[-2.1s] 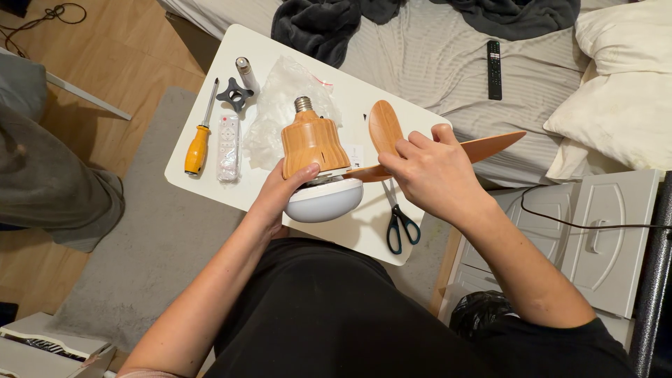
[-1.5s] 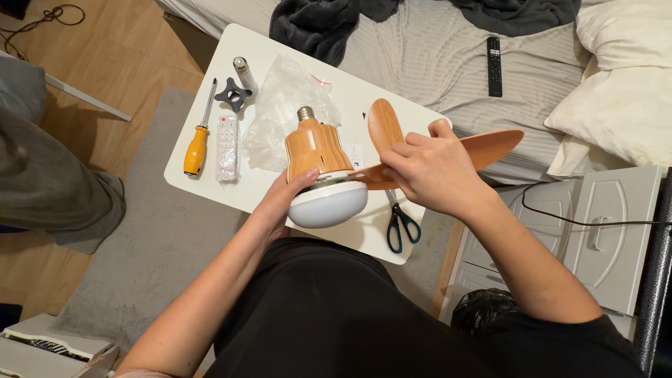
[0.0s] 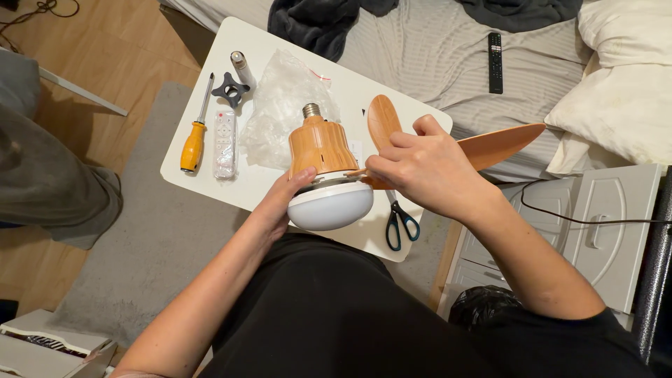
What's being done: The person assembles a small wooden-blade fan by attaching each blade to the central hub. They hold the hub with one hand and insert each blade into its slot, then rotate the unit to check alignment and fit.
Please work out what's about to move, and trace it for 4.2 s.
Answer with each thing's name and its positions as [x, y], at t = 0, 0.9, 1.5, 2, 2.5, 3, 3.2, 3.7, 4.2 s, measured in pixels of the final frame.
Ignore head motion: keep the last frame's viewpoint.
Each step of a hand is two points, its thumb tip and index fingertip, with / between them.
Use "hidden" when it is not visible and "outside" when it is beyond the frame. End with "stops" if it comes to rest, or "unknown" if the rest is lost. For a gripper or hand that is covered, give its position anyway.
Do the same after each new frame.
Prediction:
wooden fan blade: [467, 154] [466, 168] [480, 174] [457, 181] [475, 185] [501, 174] [528, 168] [501, 187] [473, 186]
left hand: [311, 169]/[321, 166] [311, 172]/[320, 157] [316, 189]/[317, 158] [312, 193]/[312, 165] [301, 199]/[316, 171] [294, 182]/[327, 172] [283, 183]/[327, 175] [300, 189]/[316, 150] [291, 181]/[308, 150]
right hand: [386, 176]/[386, 171] [377, 185]/[386, 179] [398, 188]/[407, 186] [379, 194]/[395, 194] [385, 196]/[404, 198] [395, 187]/[417, 185] [409, 183]/[432, 187] [402, 188]/[397, 186] [381, 190]/[392, 192]

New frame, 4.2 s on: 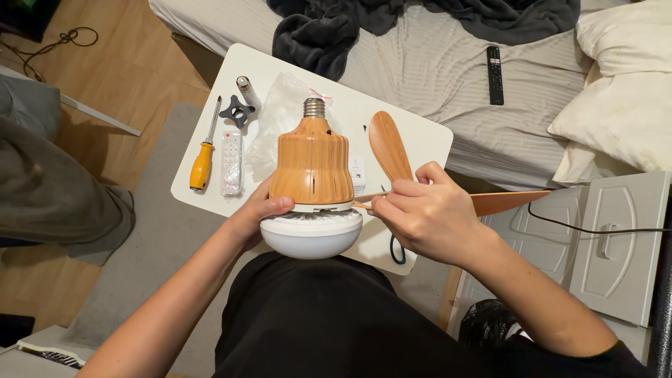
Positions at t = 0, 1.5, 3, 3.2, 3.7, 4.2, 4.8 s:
wood-grain fan hub with white dome light: [313, 186] [326, 191] [334, 199] [333, 198] [335, 194] [331, 194] [328, 195]
wooden fan blade: [470, 204] [468, 209] [451, 229] [450, 230] [451, 232] [449, 219] [430, 220]
left hand: [288, 201]/[307, 167] [307, 197]/[320, 176] [323, 200]/[329, 183] [321, 199]/[327, 183] [323, 197]/[328, 179] [320, 196]/[325, 178] [310, 197]/[317, 183]
right hand: [377, 208]/[389, 210] [386, 208]/[388, 208] [386, 221]/[392, 218] [384, 221]/[390, 221] [391, 221]/[394, 220] [389, 221]/[391, 210] [415, 191]/[414, 190]

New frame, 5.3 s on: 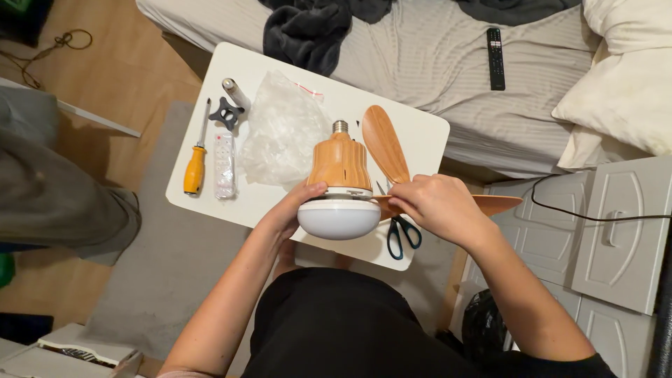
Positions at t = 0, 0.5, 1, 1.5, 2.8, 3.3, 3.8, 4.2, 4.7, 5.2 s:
wood-grain fan hub with white dome light: [339, 185] [341, 191] [341, 196] [339, 205] [327, 205] [329, 202] [328, 196] [324, 190] [325, 192] [327, 187]
wooden fan blade: [462, 205] [476, 208] [482, 211] [457, 221] [432, 224] [429, 217] [430, 206] [422, 201] stops
wooden fan blade: [384, 143] [384, 143] [384, 143] [384, 143] [388, 137] [462, 81] [443, 152] [435, 173] [415, 157] [473, 171]
left hand: [322, 184]/[333, 176] [319, 192]/[336, 187] [312, 194]/[333, 197] [318, 198]/[333, 204] [301, 197]/[319, 205] [304, 192]/[321, 198] [304, 188]/[320, 188] stops
right hand: [392, 202]/[400, 203] [398, 207]/[403, 206] [400, 211]/[407, 210] [389, 223]/[397, 219] [388, 151]/[393, 144] [438, 110]/[435, 102] [444, 134]/[434, 128] [435, 165]/[418, 145] [416, 122]/[394, 128] [429, 173]/[418, 167]

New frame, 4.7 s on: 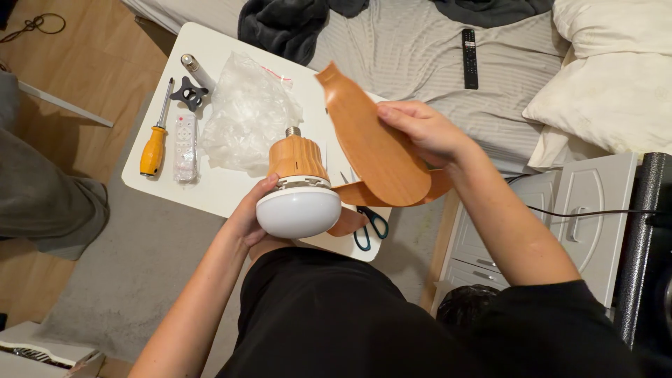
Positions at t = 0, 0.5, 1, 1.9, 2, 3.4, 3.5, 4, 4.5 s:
wood-grain fan hub with white dome light: [297, 184] [300, 178] [305, 175] [305, 164] [304, 159] [271, 143] stops
wooden fan blade: [388, 191] [392, 192] [387, 193] [391, 186] [382, 179] [352, 176] stops
wooden fan blade: [375, 142] [421, 149] [421, 158] [436, 146] [436, 144] [422, 159] [424, 157] [422, 158] [431, 170]
left hand: [272, 175]/[294, 179] [276, 175]/[294, 178] [287, 168]/[302, 175] [270, 161]/[299, 161] [264, 157]/[295, 153] [229, 139]/[269, 127] stops
right hand: [383, 110]/[363, 117] [394, 161]/[383, 155] [379, 171]/[379, 165] [385, 158]/[381, 152] [387, 156]/[380, 150] [365, 158]/[354, 150] [363, 156]/[355, 150] [360, 162]/[348, 154] [379, 174]/[361, 159]

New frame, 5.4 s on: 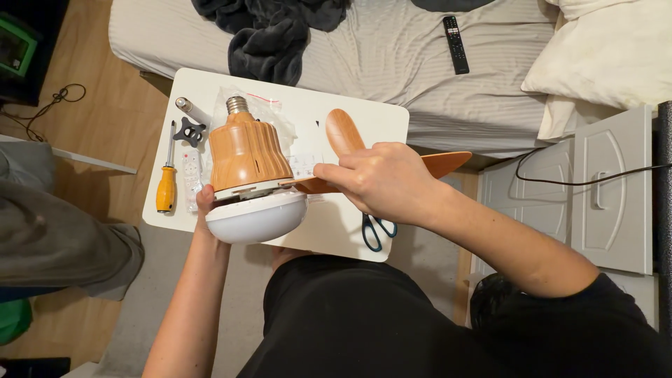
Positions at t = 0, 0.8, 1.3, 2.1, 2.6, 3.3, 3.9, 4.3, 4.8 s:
wood-grain fan hub with white dome light: [250, 175] [255, 175] [263, 169] [264, 166] [263, 163] [266, 165] [267, 164] [266, 171] [257, 169]
wooden fan blade: [326, 187] [324, 188] [337, 190] [346, 189] [355, 189] [358, 197] [352, 195] [347, 198] [338, 198]
wooden fan blade: [386, 173] [391, 173] [403, 178] [418, 173] [404, 169] [423, 179] [442, 175] [435, 179] [419, 182]
left hand: [208, 187]/[244, 162] [215, 184]/[252, 161] [219, 180]/[254, 159] [219, 173]/[254, 153] [205, 166]/[246, 145] [203, 168]/[251, 141] [212, 168]/[255, 146] [219, 176]/[261, 157] [209, 173]/[254, 156]
right hand: [338, 184]/[321, 172] [345, 186]/[328, 174] [349, 186]/[342, 175] [357, 179]/[346, 170] [348, 173]/[339, 159] [357, 182]/[355, 169] [359, 174]/[327, 134] [368, 188]/[361, 180] [356, 195]/[344, 182]

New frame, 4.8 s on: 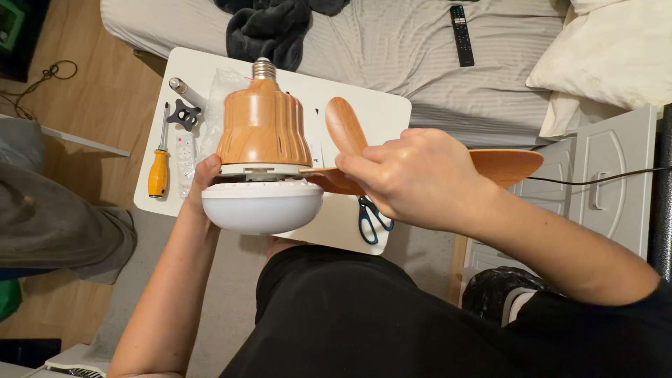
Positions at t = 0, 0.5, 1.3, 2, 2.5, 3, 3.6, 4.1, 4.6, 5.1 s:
wood-grain fan hub with white dome light: [262, 154] [277, 151] [287, 152] [287, 157] [286, 160] [293, 163] [295, 156] [295, 146] [284, 146] [280, 156]
wooden fan blade: [343, 187] [364, 183] [368, 179] [362, 188] [359, 189] [374, 197] [385, 200] [390, 206] [377, 188] [366, 193]
wooden fan blade: [430, 170] [447, 158] [487, 164] [458, 160] [465, 162] [476, 158] [474, 140] [470, 102] [462, 119] [456, 142]
left hand: [214, 156]/[260, 141] [220, 152]/[264, 133] [239, 155]/[278, 142] [247, 158]/[281, 140] [242, 163]/[278, 145] [246, 171]/[289, 149] [242, 147]/[284, 150] [246, 124]/[295, 123] [232, 141]/[273, 131] [231, 157]/[271, 145]
right hand: [365, 182]/[354, 168] [365, 164]/[363, 149] [399, 168]/[385, 161] [370, 174]/[387, 172] [373, 174]/[387, 169] [373, 179]/[401, 174] [369, 160]/[398, 149] [367, 129]/[395, 117] [365, 138]/[398, 133] [354, 159]/[385, 156]

